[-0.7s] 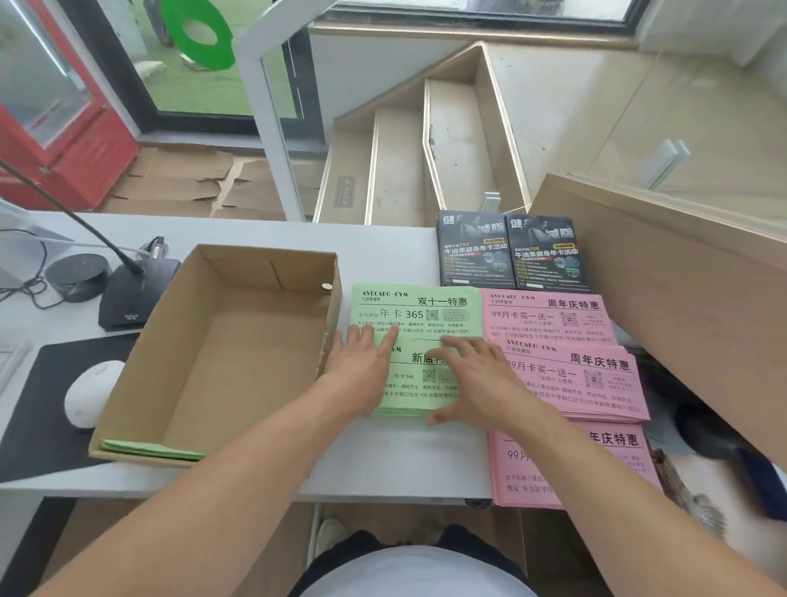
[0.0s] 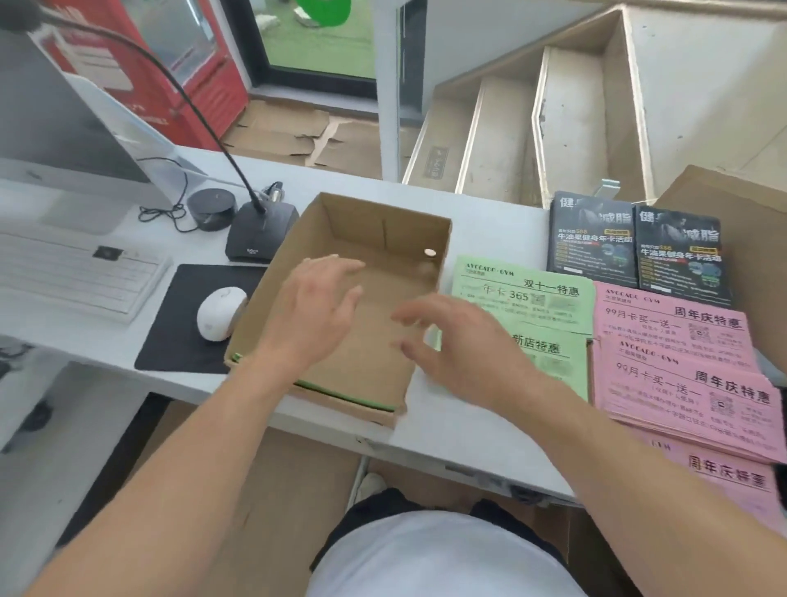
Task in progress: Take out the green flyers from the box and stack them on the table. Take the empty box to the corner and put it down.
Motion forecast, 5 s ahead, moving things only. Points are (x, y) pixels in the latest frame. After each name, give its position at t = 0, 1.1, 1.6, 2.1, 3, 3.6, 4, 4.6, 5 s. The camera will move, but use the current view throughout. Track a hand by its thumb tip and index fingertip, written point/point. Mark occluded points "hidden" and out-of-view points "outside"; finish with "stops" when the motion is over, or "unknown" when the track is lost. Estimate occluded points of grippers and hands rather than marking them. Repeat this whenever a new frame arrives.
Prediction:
shallow brown cardboard box: (350, 310) (350, 310) (350, 310) (350, 310) (350, 310) (350, 310) (350, 310) (350, 319) (308, 334)
thin bundle of green flyers: (317, 389) (283, 378) (418, 304) (545, 349) (532, 292) (524, 291) stops
left hand: (356, 289)/(359, 267) (286, 285)/(300, 308) (401, 279)/(405, 272) (494, 328)/(509, 320) (481, 277)/(491, 252) (486, 271)/(504, 233) (358, 252)/(335, 208) (260, 294)/(272, 275) (173, 351)/(177, 317)
right hand: (395, 339)/(392, 318) (353, 355)/(334, 349) (511, 298)/(489, 279) (597, 365)/(589, 355) (584, 307)/(601, 265) (590, 308)/(593, 277) (457, 290)/(467, 272) (419, 344)/(430, 297) (408, 360)/(404, 297)

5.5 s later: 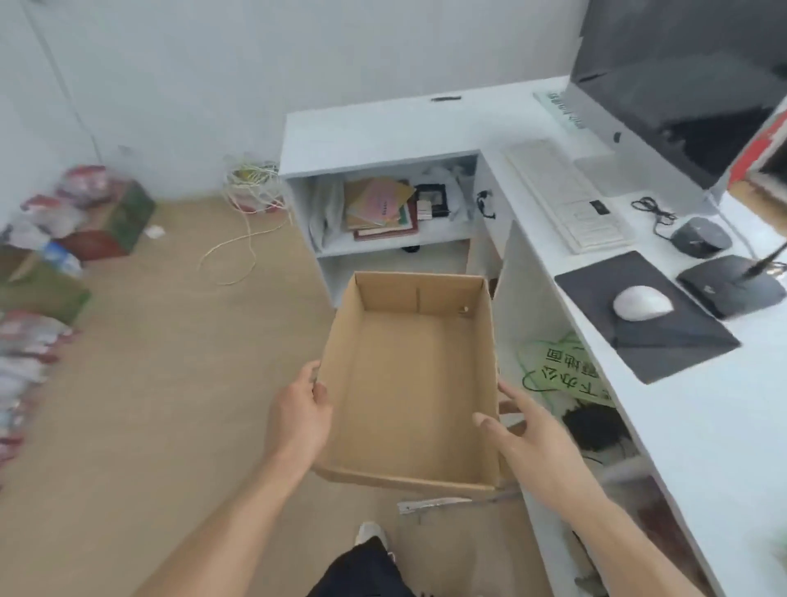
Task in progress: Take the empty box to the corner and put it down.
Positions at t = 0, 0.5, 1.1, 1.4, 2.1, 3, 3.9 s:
shallow brown cardboard box: (411, 382) (158, 403) (55, 323) (42, 253) (4, 185) (70, 229) (71, 257)
left hand: (315, 385)/(321, 365) (86, 450)/(90, 428) (2, 354)/(18, 346) outside/(14, 271) outside (67, 237)/(67, 247) (79, 255)/(76, 262)
right hand: (476, 411)/(483, 373) (228, 401)/(220, 410) (119, 304)/(107, 306) (83, 234)/(87, 239) (34, 166)/(30, 173) (87, 208)/(86, 215) (102, 246)/(104, 249)

